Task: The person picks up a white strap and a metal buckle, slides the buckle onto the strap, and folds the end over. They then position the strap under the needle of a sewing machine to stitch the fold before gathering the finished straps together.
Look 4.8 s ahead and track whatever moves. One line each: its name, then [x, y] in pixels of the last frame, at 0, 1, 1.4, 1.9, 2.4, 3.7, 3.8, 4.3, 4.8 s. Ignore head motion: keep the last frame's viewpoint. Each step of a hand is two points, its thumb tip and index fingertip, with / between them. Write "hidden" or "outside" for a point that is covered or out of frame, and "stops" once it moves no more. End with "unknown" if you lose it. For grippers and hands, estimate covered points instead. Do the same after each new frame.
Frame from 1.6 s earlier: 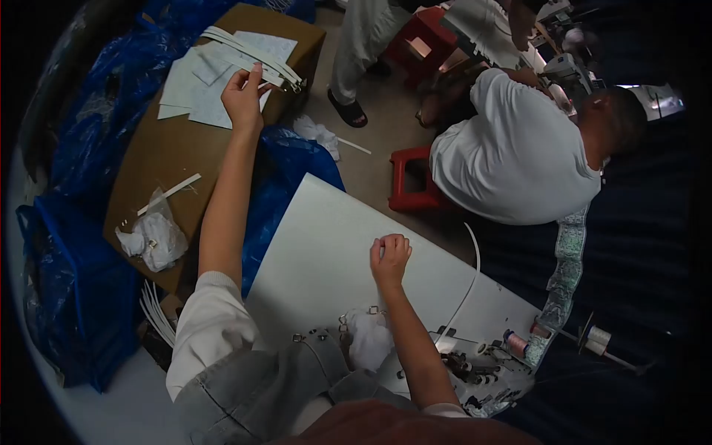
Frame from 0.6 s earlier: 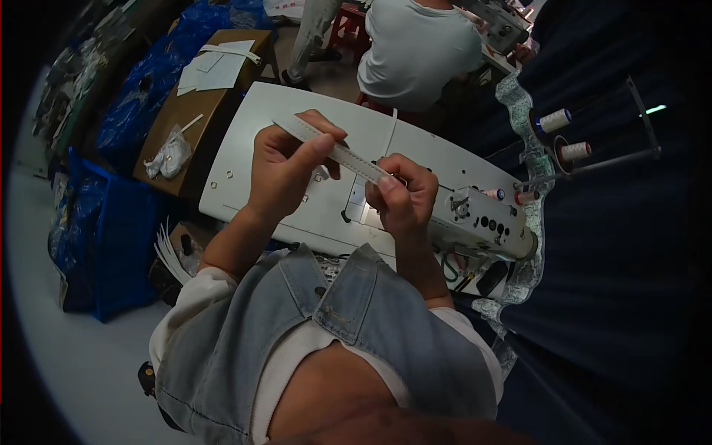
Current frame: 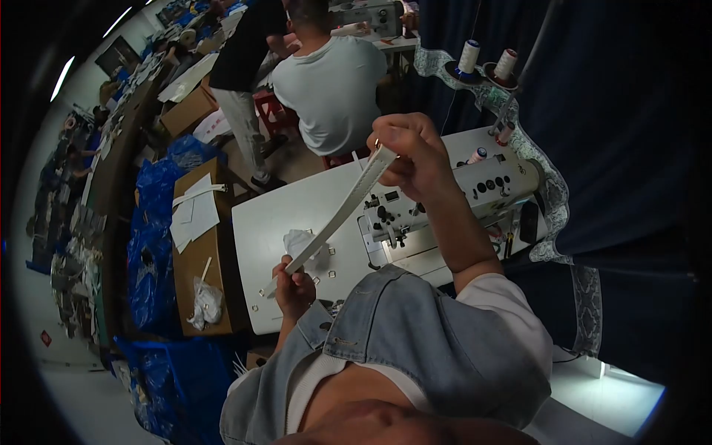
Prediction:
white strap with gold buckles: [337, 220] [273, 187] [300, 220] [301, 261] [315, 243] [330, 271] [325, 265] [333, 274] [329, 279]
left hand: [271, 271]/[281, 259] [176, 239]/[180, 233] [190, 204]/[200, 177] [268, 201]/[292, 176] [302, 208]/[311, 213] [281, 198]/[296, 185] [286, 201]/[298, 185] [310, 204]/[308, 199] [304, 205]/[312, 195]
right hand: [383, 131]/[408, 154] [436, 106]/[433, 117] [442, 100]/[431, 116] [316, 181]/[311, 170] [320, 192]/[319, 186] [315, 163]/[311, 184] [314, 170]/[308, 183] [307, 173]/[282, 183] [307, 169]/[296, 175]

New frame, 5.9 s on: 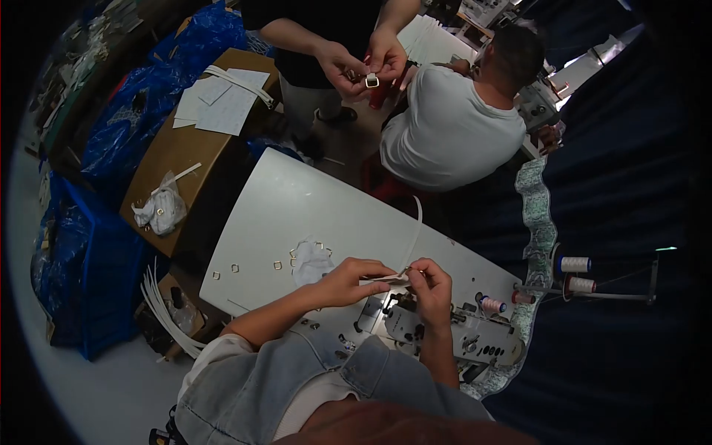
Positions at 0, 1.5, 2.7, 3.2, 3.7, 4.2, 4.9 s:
white strap with gold buckles: [384, 279] [386, 257] [393, 347] [382, 423] [396, 433] [400, 417] [402, 401]
white strap with gold buckle: [372, 76] [408, 112] [459, 217] [449, 294] stops
left hand: [386, 288]/[395, 276] [405, 195]/[414, 176] [392, 255]/[400, 232] [416, 378]/[421, 371] [418, 398]/[424, 392] [420, 386]/[426, 388] [309, 261]/[316, 261]
right hand: [409, 273]/[406, 274] [422, 264]/[418, 266] [461, 321]/[453, 318] [455, 349]/[444, 346] [466, 362]/[451, 355] [434, 376]/[416, 364] [501, 387]/[489, 387]

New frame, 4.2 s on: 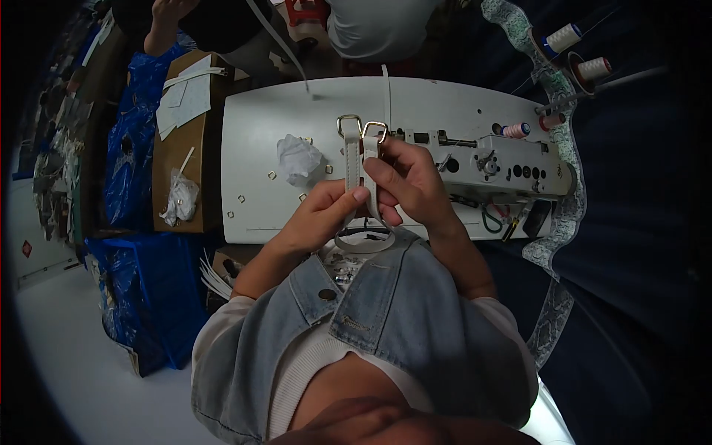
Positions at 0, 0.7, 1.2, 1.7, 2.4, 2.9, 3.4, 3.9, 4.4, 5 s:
white strap with gold buckles: [365, 247] [380, 233] [348, 218] [348, 198] [330, 185] [331, 216] [365, 236] [357, 258] [343, 253] [335, 259]
white strap with gold buckle: [278, 40] [278, 40] [282, 122] [255, 86] [309, 105] [343, 139] [353, 147] [354, 185] [327, 192] [297, 193]
left hand: [361, 187]/[390, 198] [275, 149]/[284, 148] [244, 121]/[242, 129] [234, 83]/[238, 83] [278, 22]/outside [326, 67]/[358, 28] [353, 102]/[385, 76] [359, 149]/[381, 148] [324, 230]/[340, 227] [324, 231]/[337, 218]
right hand: [372, 165]/[354, 165] [504, 164]/[487, 173] [451, 134]/[437, 154] [422, 105]/[411, 116] [342, 14]/[335, 15] [362, 50]/[345, 44] [372, 88]/[364, 71] [371, 127]/[368, 120] [381, 100]/[378, 97] [340, 124]/[338, 120]

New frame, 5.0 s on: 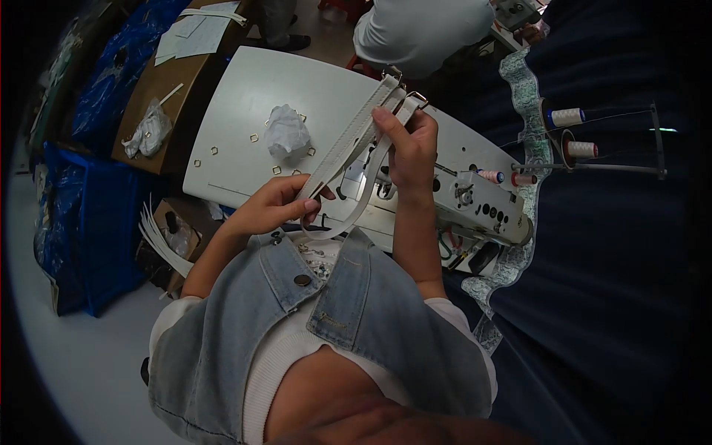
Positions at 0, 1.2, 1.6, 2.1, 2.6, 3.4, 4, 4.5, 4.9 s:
white strap with gold buckles: [323, 235] [232, 176] [159, 134] [96, 202] [136, 193] [165, 182] [189, 197] [185, 192] [186, 182]
white strap with gold buckle: [337, 154] [213, 129] [136, 128] [95, 193] [135, 188] [164, 176] [188, 190] [187, 186] [186, 177]
left hand: [316, 204]/[330, 196] [161, 89]/[180, 64] [64, 139]/[64, 121] [43, 188]/[42, 186] [89, 237]/[86, 234] [120, 226]/[118, 227] [149, 253]/[148, 256] [150, 241]/[148, 243] [142, 228]/[140, 231]
right hand: [381, 111]/[376, 107] [317, 98]/[301, 105] [260, 120]/[247, 117] [165, 161]/[153, 179] [133, 120]/[128, 126] [144, 101]/[144, 113] [149, 96]/[150, 107] [141, 101]/[144, 105] [153, 92]/[155, 97]

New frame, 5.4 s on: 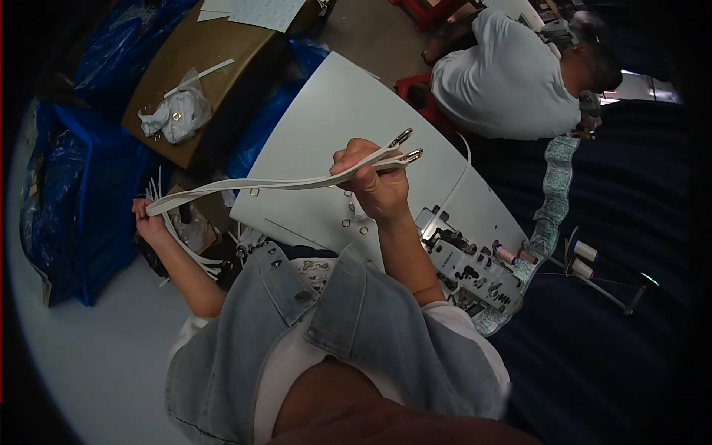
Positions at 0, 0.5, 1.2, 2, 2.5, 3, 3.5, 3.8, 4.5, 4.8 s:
white strap with gold buckles: [267, 186] [264, 142] [328, 169] [321, 187] stops
white strap with gold buckle: [267, 180] [261, 133] [322, 162] [334, 197] stops
left hand: [132, 205]/[131, 204] [152, 197]/[153, 189] [265, 235]/[267, 233] [291, 257]/[281, 247] [351, 259]/[353, 254] [354, 215]/[357, 211] [346, 201]/[349, 197] [372, 252]/[375, 251] [391, 297]/[391, 294] [407, 262]/[418, 258]
right hand: [364, 174]/[333, 169] [382, 85]/[379, 95] [377, 72]/[383, 80] [358, 286]/[356, 284] [377, 277]/[380, 276] [370, 271]/[375, 272] [374, 282]/[378, 281] [375, 280]/[381, 282] [430, 288]/[428, 286] [432, 280]/[432, 276]

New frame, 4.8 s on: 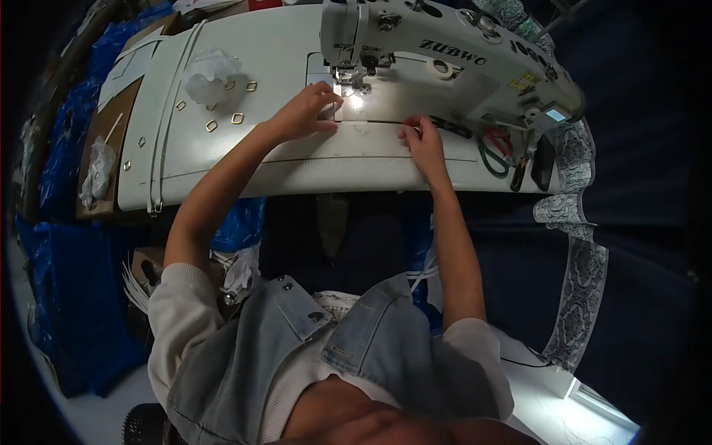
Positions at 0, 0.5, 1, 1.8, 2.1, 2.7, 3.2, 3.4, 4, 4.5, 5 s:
plain white strap: [344, 106] [339, 80] [345, 85] [347, 79] [343, 83] [339, 85] [341, 79] [344, 89] [341, 80] stops
square gold metal buckle: hidden [355, 92] [356, 99] [347, 99] [344, 103] [339, 95] [340, 96] [339, 102] [341, 97] stops
left hand: [333, 122]/[340, 102] [335, 117]/[341, 106] [338, 108]/[344, 98] [336, 105]/[341, 97] [339, 104]/[339, 102] [332, 88]/[330, 83] [332, 99]/[335, 93] [329, 99]/[330, 93] [334, 98]/[333, 93] [333, 98]/[335, 89] [328, 103]/[334, 95]
right hand: [405, 124]/[403, 123] [357, 79]/[343, 89] [358, 97]/[356, 94] [353, 102]/[355, 105] [349, 104]/[349, 107] [343, 102]/[346, 99] [348, 105]/[354, 104] [348, 108]/[346, 101] [354, 111]/[347, 101] [355, 110]/[344, 94] [355, 106]/[344, 86]

